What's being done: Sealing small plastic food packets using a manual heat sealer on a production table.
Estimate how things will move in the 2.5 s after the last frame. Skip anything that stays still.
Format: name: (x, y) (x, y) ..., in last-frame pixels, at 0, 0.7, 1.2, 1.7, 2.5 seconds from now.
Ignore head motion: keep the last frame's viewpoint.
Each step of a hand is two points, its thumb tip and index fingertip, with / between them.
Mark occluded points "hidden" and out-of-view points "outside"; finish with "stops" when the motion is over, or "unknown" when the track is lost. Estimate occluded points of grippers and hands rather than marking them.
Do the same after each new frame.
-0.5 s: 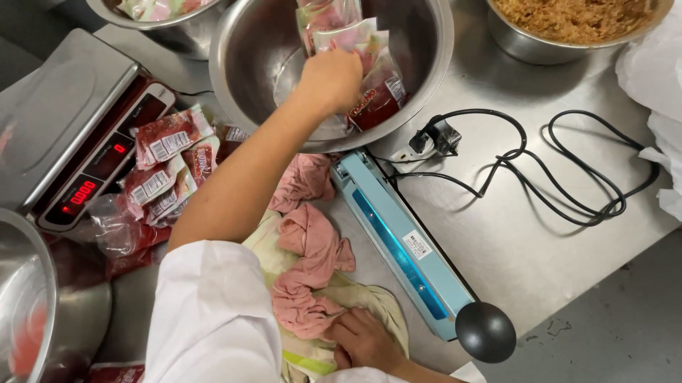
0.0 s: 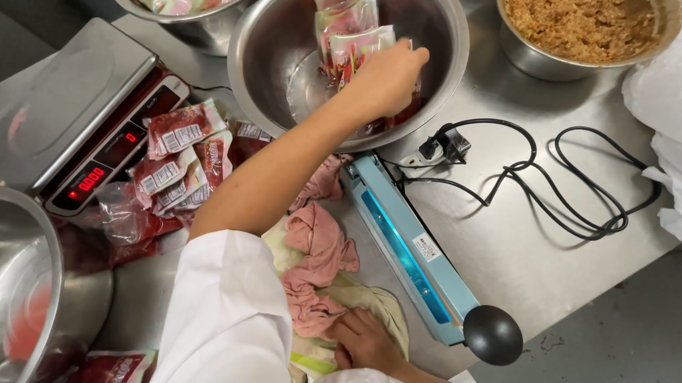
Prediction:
clear plastic packet of red food: (375, 66) (387, 82) (277, 300) (253, 320) (261, 321)
left hand: (391, 79)/(410, 78) (363, 57)/(372, 52) (232, 331)/(231, 331) (225, 328)/(233, 319) (212, 338)/(231, 346)
right hand: (346, 343)/(329, 335) (346, 331)/(334, 324) (310, 261)/(320, 256) (285, 295)/(285, 298) (299, 283)/(297, 293)

